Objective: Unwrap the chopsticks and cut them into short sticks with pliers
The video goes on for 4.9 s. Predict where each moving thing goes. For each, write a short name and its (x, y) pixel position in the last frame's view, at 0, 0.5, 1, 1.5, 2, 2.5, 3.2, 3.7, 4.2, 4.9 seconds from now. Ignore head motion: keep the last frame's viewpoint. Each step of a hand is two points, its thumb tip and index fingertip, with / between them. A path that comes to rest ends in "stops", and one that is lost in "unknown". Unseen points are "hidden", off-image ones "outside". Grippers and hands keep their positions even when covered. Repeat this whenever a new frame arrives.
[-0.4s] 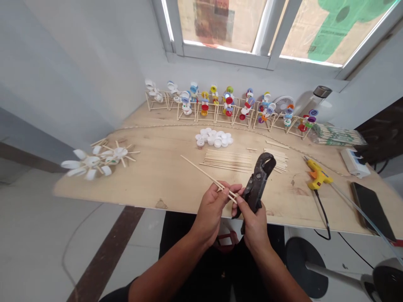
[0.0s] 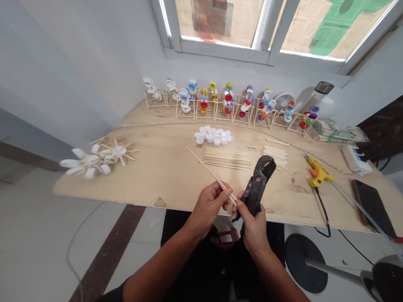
black cutting pliers: (257, 188) (263, 190) (260, 192) (249, 197) (241, 201) (243, 199) (242, 196) stops
wooden chopstick: (210, 173) (196, 164) (203, 165) (210, 164) (229, 176) (248, 176) (249, 175) (251, 174) (252, 171) (257, 172)
short wooden stick: (228, 194) (199, 174) (203, 174) (207, 181) (221, 181) (228, 182) (231, 179) (230, 177) (236, 182) (242, 185)
left hand: (234, 189)/(232, 194) (202, 179)/(204, 182) (204, 180)/(205, 182) (208, 187)/(206, 196) (208, 193)/(207, 198) (208, 189)/(211, 192) (209, 186)/(211, 188) (211, 184)/(211, 186) (218, 180)/(225, 179) (230, 176)/(235, 172)
right hand: (238, 199)/(237, 199) (246, 202)/(245, 198) (245, 204)/(244, 201) (241, 216)/(240, 207) (235, 220)/(235, 209) (237, 219)/(236, 208) (236, 214)/(237, 212) (238, 210)/(240, 214) (238, 206)/(240, 211) (238, 208)/(240, 210)

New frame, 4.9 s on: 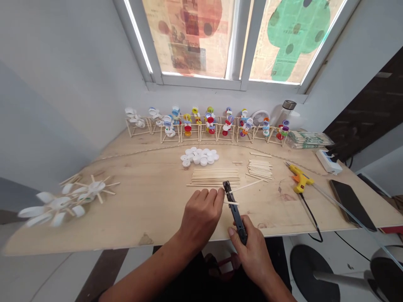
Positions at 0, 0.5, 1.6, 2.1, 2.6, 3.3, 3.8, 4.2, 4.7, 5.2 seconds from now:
black cutting pliers: (235, 211) (234, 219) (229, 225) (227, 222) (225, 222) (222, 221) (221, 221) (221, 219) (219, 216) (217, 215)
wooden chopstick: (242, 188) (245, 194) (240, 200) (236, 197) (233, 196) (228, 194) (225, 194) (223, 194) (220, 193) (219, 191)
short wooden stick: (230, 203) (227, 210) (213, 215) (212, 212) (208, 213) (208, 217) (199, 208) (200, 208) (204, 211) (203, 210)
left hand: (217, 197)/(222, 191) (216, 204)/(219, 204) (211, 215)/(215, 221) (210, 213)/(212, 218) (209, 213)/(211, 221) (204, 212)/(210, 211) (205, 212)/(207, 222) (205, 209)/(208, 218) (199, 211)/(206, 210) (198, 210)/(203, 206)
right hand: (230, 228)/(233, 230) (231, 237)/(233, 233) (230, 244)/(230, 233) (228, 240)/(231, 234) (227, 241)/(229, 232) (223, 238)/(226, 235) (223, 238)/(226, 235) (222, 237)/(225, 232) (220, 235)/(223, 230) (219, 231)/(223, 232)

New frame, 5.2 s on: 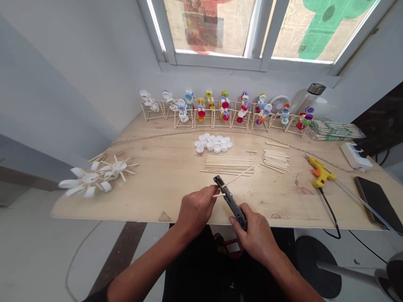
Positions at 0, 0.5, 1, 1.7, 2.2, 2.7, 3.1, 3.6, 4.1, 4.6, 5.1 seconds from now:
black cutting pliers: (231, 202) (230, 199) (234, 199) (272, 190) (272, 192) (274, 192) (259, 181) (244, 176) (241, 180) (258, 181) (262, 183)
wooden chopstick: (234, 179) (232, 176) (220, 186) (244, 143) (245, 145) (246, 147) (231, 195) (230, 195) (228, 195) (199, 180) (203, 186)
short wooden stick: (219, 195) (219, 192) (223, 193) (246, 140) (245, 144) (244, 148) (228, 199) (228, 192) (227, 192) (197, 181) (202, 186)
left hand: (213, 195)/(218, 192) (213, 193)/(217, 191) (216, 194)/(219, 194) (246, 147)/(241, 150) (260, 146)/(258, 142) (253, 144)/(249, 152) (241, 183)/(237, 193) (233, 186)/(230, 198) (231, 187)/(230, 198) (206, 183)/(206, 180) (209, 190)/(211, 189)
right hand: (234, 217)/(237, 218) (233, 214)/(238, 218) (238, 213)/(242, 217) (263, 203)/(260, 210) (265, 202)/(259, 209) (266, 203)/(260, 207) (246, 195)/(245, 193) (232, 194)/(233, 191) (229, 200)/(231, 192) (244, 199)/(245, 192) (247, 197)/(248, 192)

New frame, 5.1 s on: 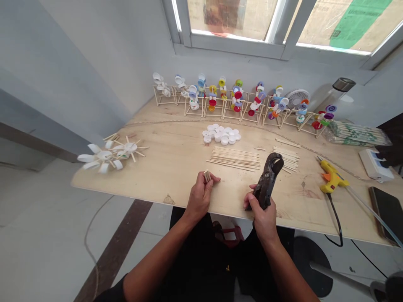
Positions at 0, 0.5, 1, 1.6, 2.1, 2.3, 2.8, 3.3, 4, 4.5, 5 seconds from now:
black cutting pliers: (267, 181) (268, 183) (270, 184) (280, 187) (313, 213) (311, 212) (306, 205) (299, 198) (272, 196) (270, 196) (271, 173)
wooden chopstick: (207, 176) (207, 179) (208, 181) (227, 169) (288, 159) (292, 158) (288, 157) hidden hidden hidden hidden
short wooden stick: (206, 176) (206, 179) (207, 181) (226, 169) hidden hidden hidden hidden hidden hidden (232, 212)
wooden chopstick: hidden hidden hidden hidden hidden hidden hidden hidden (239, 168) (237, 167) (244, 195)
left hand: (213, 181)/(215, 180) (212, 183)/(215, 182) (213, 185)/(217, 183) (232, 173)/(233, 173) (281, 161)/(284, 161) (285, 158)/(286, 159) (280, 157)/(279, 158) (264, 161)/(267, 156) (213, 163)/(214, 168) (214, 167)/(215, 171) (244, 202)/(239, 209)
right hand: (250, 193)/(251, 188) (251, 194)/(251, 189) (253, 195)/(253, 190) (261, 199)/(261, 193) (292, 218)/(288, 211) (293, 215)/(289, 209) (288, 209)/(284, 204) (282, 206)/(276, 201) (257, 210)/(255, 204) (256, 208)/(254, 202) (251, 188)/(252, 181)

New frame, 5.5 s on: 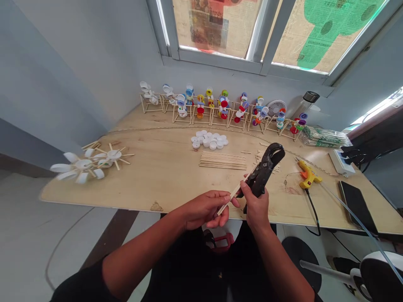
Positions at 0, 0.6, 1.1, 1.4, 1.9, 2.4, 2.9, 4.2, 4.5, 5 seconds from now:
black cutting pliers: (263, 171) (264, 170) (264, 169) (261, 175) (240, 194) (238, 191) (237, 190) (236, 189) stops
short wooden stick: (225, 206) (224, 204) (224, 202) (220, 184) (215, 173) (220, 176) (220, 175) (219, 174) (220, 173) (223, 175)
wooden chopstick: (237, 190) (237, 189) (237, 187) (233, 169) (233, 161) (238, 169) (238, 169) (236, 169) (236, 168) (239, 167)
left hand: (232, 197)/(239, 207) (234, 196)/(239, 205) (231, 196)/(237, 206) (220, 186)/(223, 197) (211, 180)/(213, 192) (219, 180)/(216, 193) (219, 180)/(215, 192) (218, 178)/(214, 190) (217, 176)/(216, 187) (210, 179)/(217, 173)
right hand: (243, 182)/(245, 178) (243, 181)/(245, 177) (242, 181)/(245, 178) (244, 189)/(245, 182) (234, 211)/(232, 203) (233, 210)/(230, 204) (232, 208)/(230, 205) (231, 204)/(234, 209) (231, 201)/(234, 206) (231, 200)/(234, 206)

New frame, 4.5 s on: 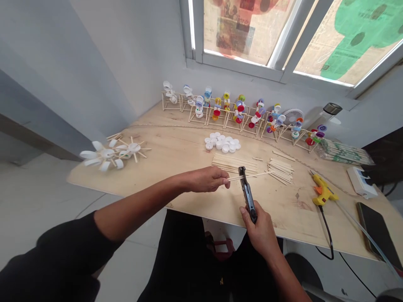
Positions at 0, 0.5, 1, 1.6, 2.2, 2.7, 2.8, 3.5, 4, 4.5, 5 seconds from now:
black cutting pliers: (247, 194) (249, 193) (246, 193) (245, 195) (243, 197) (241, 201) (241, 201) (241, 202) (239, 203) (238, 201) (237, 198)
short wooden stick: (234, 179) (237, 181) hidden hidden hidden hidden hidden (230, 196) (223, 190) (221, 185) (225, 191)
left hand: (231, 182)/(229, 192) (224, 183)/(230, 178) (231, 182)/(233, 181) (235, 180)/(237, 177) (231, 180)/(234, 176) (232, 187)/(234, 186) (233, 188)/(234, 188) (225, 185)/(229, 188) (229, 188)/(232, 193) (229, 185)/(228, 193) (226, 185)/(229, 186)
right hand: (241, 208)/(244, 214) (243, 208)/(244, 214) (239, 207)/(241, 212) (239, 210)/(240, 211) (236, 214)/(236, 211) (238, 217)/(240, 211) (238, 218)/(240, 212) (234, 220)/(234, 217) (236, 219)/(237, 214) (234, 216)/(236, 216) (233, 213)/(236, 214)

